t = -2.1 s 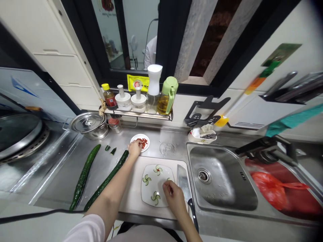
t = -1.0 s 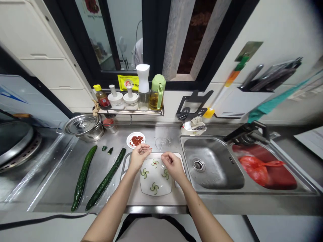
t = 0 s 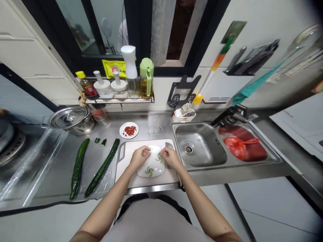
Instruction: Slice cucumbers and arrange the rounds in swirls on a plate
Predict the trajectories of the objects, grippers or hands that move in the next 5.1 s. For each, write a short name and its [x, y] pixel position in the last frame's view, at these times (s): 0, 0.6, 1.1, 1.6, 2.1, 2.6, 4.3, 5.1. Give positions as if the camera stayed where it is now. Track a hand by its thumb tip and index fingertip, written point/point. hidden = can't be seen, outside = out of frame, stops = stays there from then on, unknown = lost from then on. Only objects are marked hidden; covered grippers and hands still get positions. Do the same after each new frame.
left hand: [150, 153]/[150, 151] [157, 157]/[158, 157] [157, 157]/[158, 158] [158, 157]/[158, 158] [158, 157]/[159, 158] [150, 148]/[151, 148] [129, 128]/[130, 129] [144, 141]/[144, 142]
right hand: [162, 153]/[161, 154] [162, 157]/[160, 159] [161, 157]/[161, 159] [161, 158]/[162, 158] [162, 156]/[162, 156] [164, 152]/[163, 153] [157, 153]/[158, 156] [151, 143]/[151, 144]

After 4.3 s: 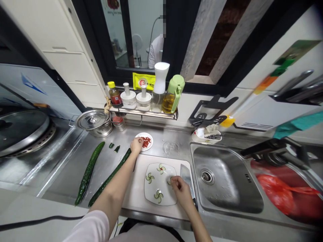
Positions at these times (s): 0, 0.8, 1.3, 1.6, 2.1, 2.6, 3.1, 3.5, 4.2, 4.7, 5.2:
red chili piece: hidden [159, 162] [160, 176] [161, 186] hidden hidden hidden hidden hidden hidden hidden
left hand: [143, 140]/[144, 141] [159, 163]/[158, 163] [160, 180]/[159, 178] [159, 187]/[158, 184] [153, 194]/[153, 193] [154, 196]/[155, 195] stops
right hand: [171, 179]/[171, 183] [167, 168]/[166, 169] [163, 180]/[162, 180] [163, 188]/[163, 190] [161, 195]/[161, 199] [160, 194]/[160, 197] stops

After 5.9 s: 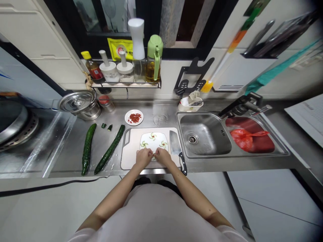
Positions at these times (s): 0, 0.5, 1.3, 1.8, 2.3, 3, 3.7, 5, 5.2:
left hand: [152, 154]/[152, 155] [151, 154]/[152, 155] [147, 151]/[148, 151] [134, 139]/[134, 138] [127, 125]/[127, 124] [134, 118]/[135, 117] [137, 117]/[138, 118] [145, 131]/[146, 131] [144, 133]/[144, 134]
right hand: [156, 155]/[156, 155] [156, 155]/[157, 155] [158, 152]/[159, 152] [169, 142]/[170, 143] [174, 142]/[174, 143] [169, 139]/[170, 141] [168, 137]/[168, 140] [150, 131]/[150, 132] [148, 133]/[148, 134]

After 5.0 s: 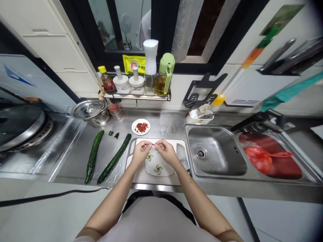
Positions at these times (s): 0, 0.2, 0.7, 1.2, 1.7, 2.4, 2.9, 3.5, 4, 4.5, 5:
red chili piece: [153, 145] [151, 147] [149, 150] [148, 155] stops
left hand: [151, 144]/[152, 145] [149, 147]/[150, 147] [147, 150]/[147, 149] [145, 154]/[146, 153] [147, 155]/[147, 155] [147, 156]/[147, 156] [147, 156]/[147, 156] [147, 155]/[147, 155] [143, 154]/[144, 153] unknown
right hand: [156, 145]/[156, 145] [154, 147]/[154, 148] [152, 151]/[152, 152] [152, 155]/[151, 157] [152, 155]/[151, 157] [152, 155]/[151, 157] [151, 156]/[152, 156] [151, 155]/[152, 156] [157, 151]/[157, 152] [176, 163]/[176, 163] [174, 168]/[174, 168]

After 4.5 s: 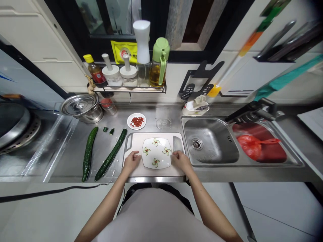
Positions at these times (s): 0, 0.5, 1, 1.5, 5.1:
right hand: [173, 155]/[174, 155] [171, 160]/[171, 160] [172, 160]/[173, 160] [175, 159]/[179, 160] unknown

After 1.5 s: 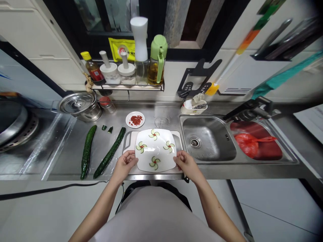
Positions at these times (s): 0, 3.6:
left hand: [138, 158]/[136, 154] [144, 163]/[146, 160]

